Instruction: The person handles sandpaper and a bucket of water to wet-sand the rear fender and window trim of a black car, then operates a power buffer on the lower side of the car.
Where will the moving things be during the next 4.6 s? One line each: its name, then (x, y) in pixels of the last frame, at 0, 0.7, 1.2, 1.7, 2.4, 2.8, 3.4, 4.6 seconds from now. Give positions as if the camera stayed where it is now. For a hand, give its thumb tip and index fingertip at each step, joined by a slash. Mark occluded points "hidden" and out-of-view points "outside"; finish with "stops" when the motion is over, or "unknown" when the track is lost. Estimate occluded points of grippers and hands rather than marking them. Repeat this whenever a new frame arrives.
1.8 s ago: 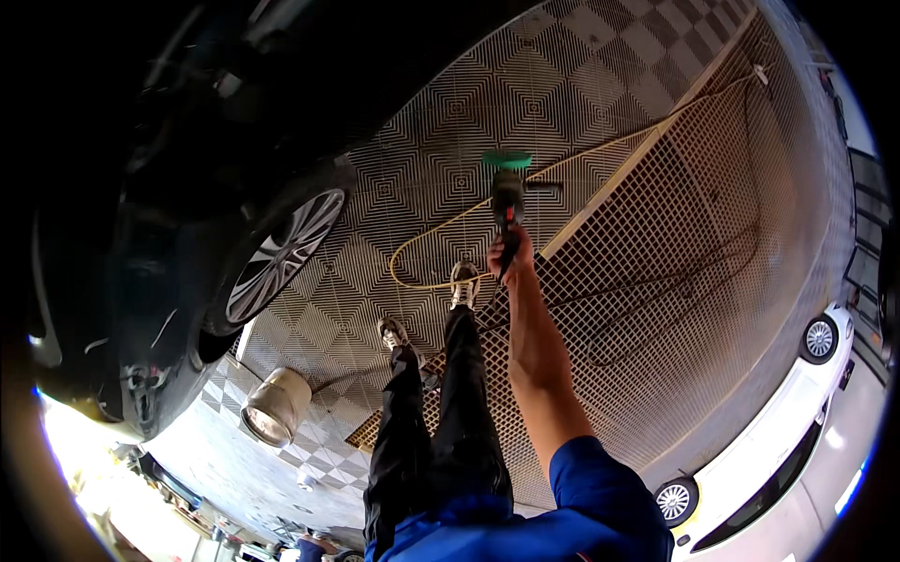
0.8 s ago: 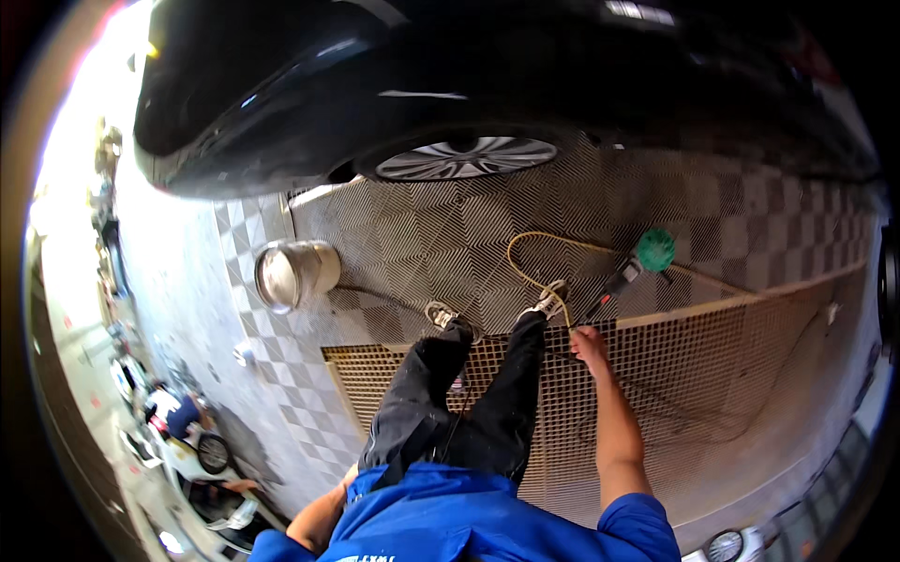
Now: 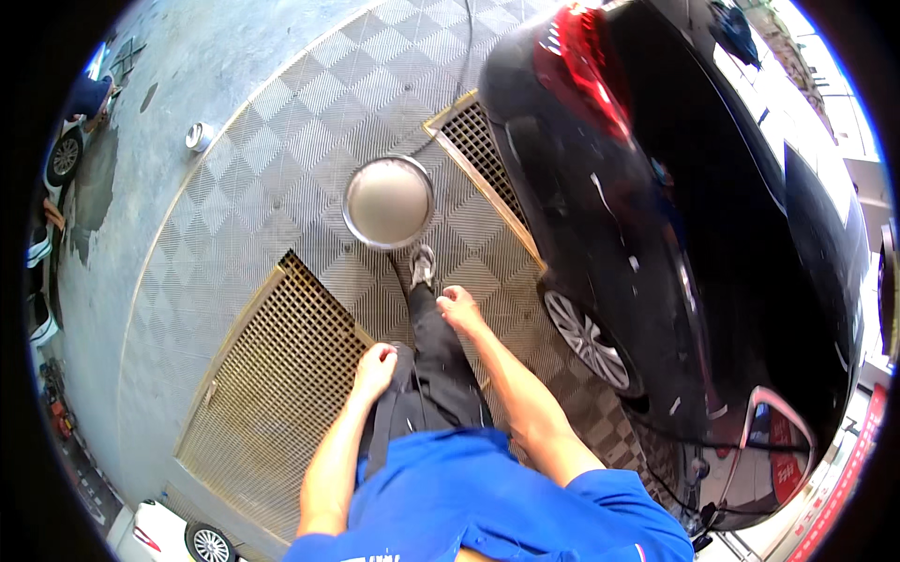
purple sandpaper sheet: hidden hidden (396, 246) (398, 229) (394, 234) (376, 222) (376, 222) (405, 223)
dark gray-green sandpaper sheet: hidden hidden (389, 221) (390, 197) hidden hidden (392, 222) (381, 244)
left hand: (395, 353)/(394, 350) (383, 293)/(386, 296) (387, 294)/(390, 296) (390, 237)/(388, 235) (388, 246)/(392, 246) (397, 284)/(403, 284) (372, 225)/(392, 226) (369, 245)/(385, 241)
right hand: (437, 297)/(445, 290) (389, 221)/(403, 206) (398, 219)/(404, 215) (405, 207)/(415, 209) (407, 234)/(413, 238) (403, 220)/(413, 218) (395, 207)/(391, 219) (407, 208)/(406, 208)

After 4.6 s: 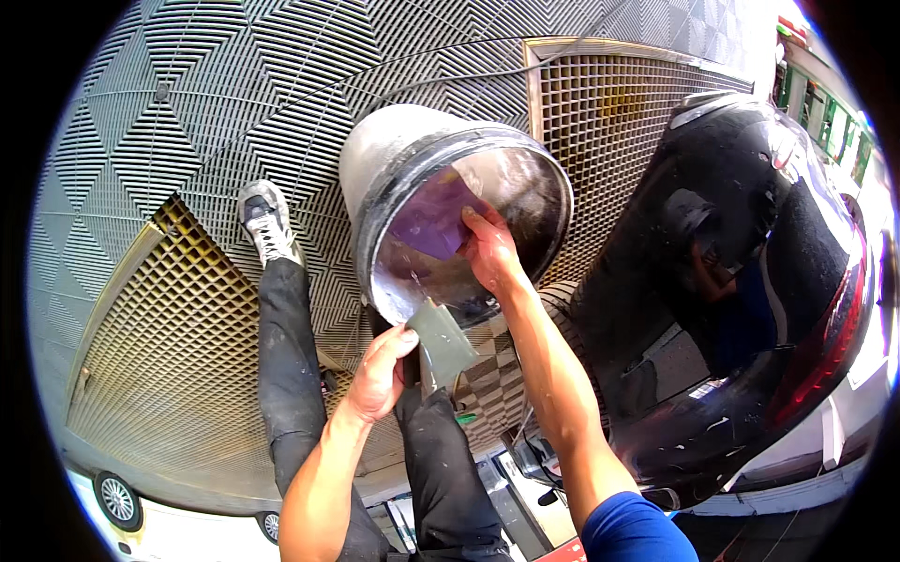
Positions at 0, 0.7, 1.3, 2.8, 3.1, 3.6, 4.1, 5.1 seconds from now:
purple sandpaper sheet: (436, 218) (453, 206) (494, 249) (554, 558) outside (448, 507) (543, 441) (667, 496)
dark gray-green sandpaper sheet: (440, 344) (415, 383) (431, 389) outside outside (561, 477) (712, 405) (774, 440)
left hand: (408, 332)/(435, 315) (415, 317)/(417, 372) (450, 346)/(460, 340) outside outside (624, 493)/(591, 499) (776, 446)/(742, 461) (796, 484)/(771, 481)
right hand: (465, 209)/(455, 199) (469, 241)/(483, 211) (520, 232)/(519, 216) outside outside (469, 528)/(458, 518) (572, 483)/(555, 471) (698, 541)/(685, 522)

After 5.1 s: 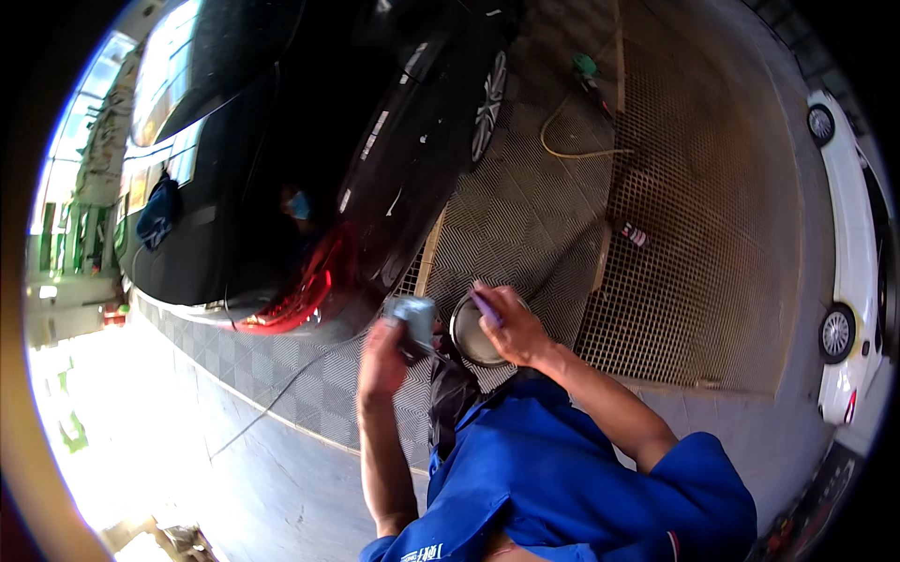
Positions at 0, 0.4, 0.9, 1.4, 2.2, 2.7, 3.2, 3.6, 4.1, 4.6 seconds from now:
purple sandpaper sheet: (487, 308) (554, 369) (518, 322) (365, 152) (362, 142) (362, 147) (358, 151) (381, 153) (357, 151) (361, 153)
dark gray-green sandpaper sheet: (412, 323) (196, 145) (259, 71) stops
left hand: (383, 321)/(407, 306) (181, 145)/(196, 121) (255, 63)/(248, 104) (255, 63)/(250, 91) (251, 63)/(254, 90) (251, 66)/(258, 77) (255, 63)/(258, 78) (255, 66)/(257, 79) stops
right hand: (486, 322)/(483, 288) (546, 365)/(549, 363) (508, 315)/(513, 326) (358, 161)/(375, 129) (341, 159)/(369, 125) (343, 160)/(368, 124) (341, 164)/(365, 127) (369, 172)/(387, 136) (341, 164)/(365, 130) (341, 165)/(367, 132)

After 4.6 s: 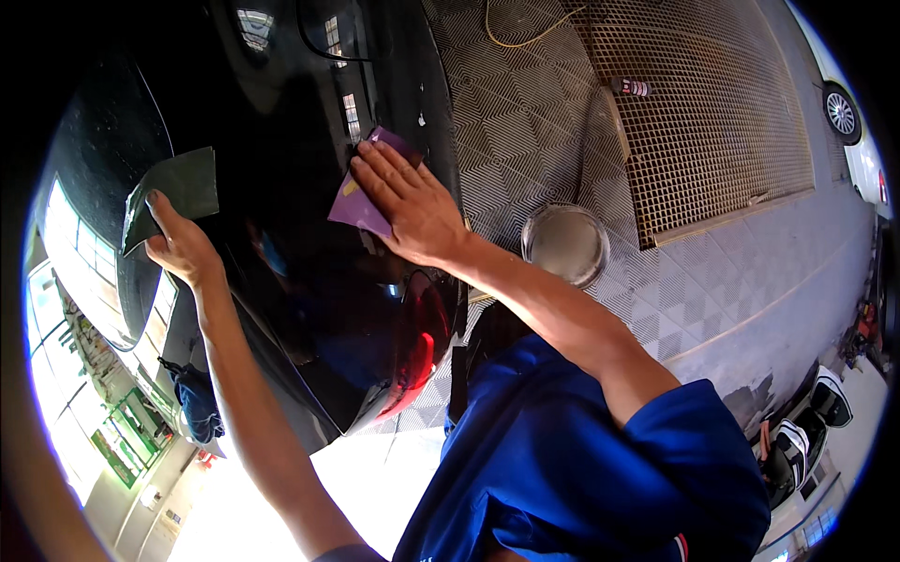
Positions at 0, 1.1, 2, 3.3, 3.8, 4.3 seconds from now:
purple sandpaper sheet: (371, 183) (376, 155) (667, 136) hidden hidden hidden
dark gray-green sandpaper sheet: (173, 190) (187, 183) (187, 237) (221, 275) hidden hidden
left hand: (156, 185)/(176, 203) (178, 179)/(192, 177) (170, 231)/(183, 223) (201, 255)/(193, 268) (168, 225)/(164, 238) (172, 232)/(172, 246)
right hand: (356, 211)/(360, 152) (364, 186)/(360, 132) (659, 138)/(658, 145) unknown

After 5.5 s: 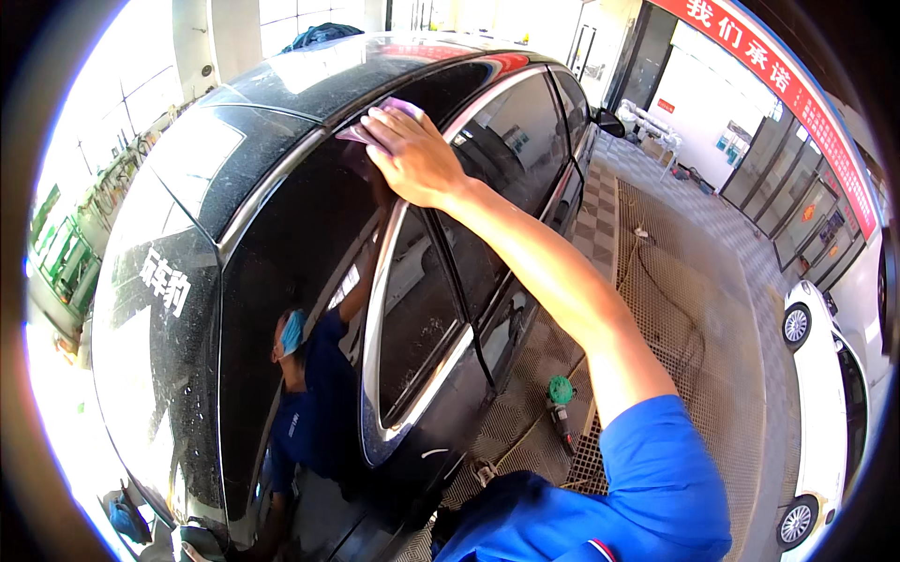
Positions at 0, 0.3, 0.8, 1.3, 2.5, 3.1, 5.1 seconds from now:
purple sandpaper sheet: (380, 122) (386, 124) (384, 127) (377, 119) (417, 221) outside outside
dark gray-green sandpaper sheet: (197, 542) (197, 546) (196, 546) (194, 545) outside outside outside
left hand: (190, 510)/(188, 507) (189, 519)/(188, 517) (188, 527)/(189, 526) (180, 542)/(185, 539) outside outside outside
right hand: (371, 153)/(367, 124) (376, 148)/(371, 120) (376, 159)/(368, 125) (370, 143)/(366, 115) (415, 232)/(385, 205) outside outside

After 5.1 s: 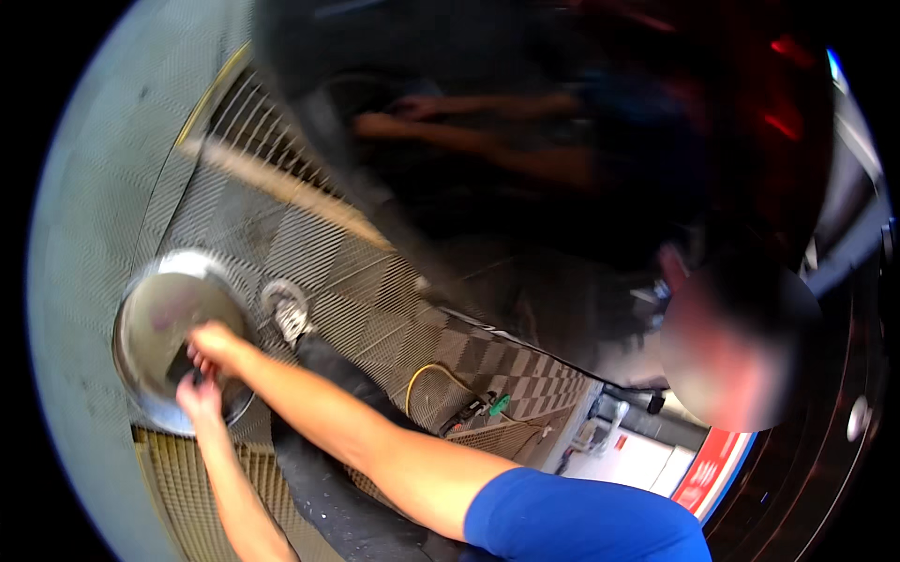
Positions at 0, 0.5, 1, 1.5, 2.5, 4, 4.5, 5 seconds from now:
dark gray-green sandpaper sheet: (187, 367) (102, 482) (735, 326) (712, 328) (669, 420) (734, 311) (735, 294) hidden
left hand: (182, 362)/(190, 347) (102, 502)/(88, 469) (724, 327)/(748, 310) (710, 319)/(734, 307) (680, 423)/(665, 395) (816, 159)/(814, 123) (808, 142)/(813, 118) (778, 224)/(794, 180)
right hand: (185, 329)/(188, 340) (393, 441)/(360, 381) (783, 339)/(795, 328) (780, 333)/(794, 318) (657, 435)/(691, 404) (719, 308)/(744, 316) (726, 280)/(733, 294) (698, 339)/(703, 342)

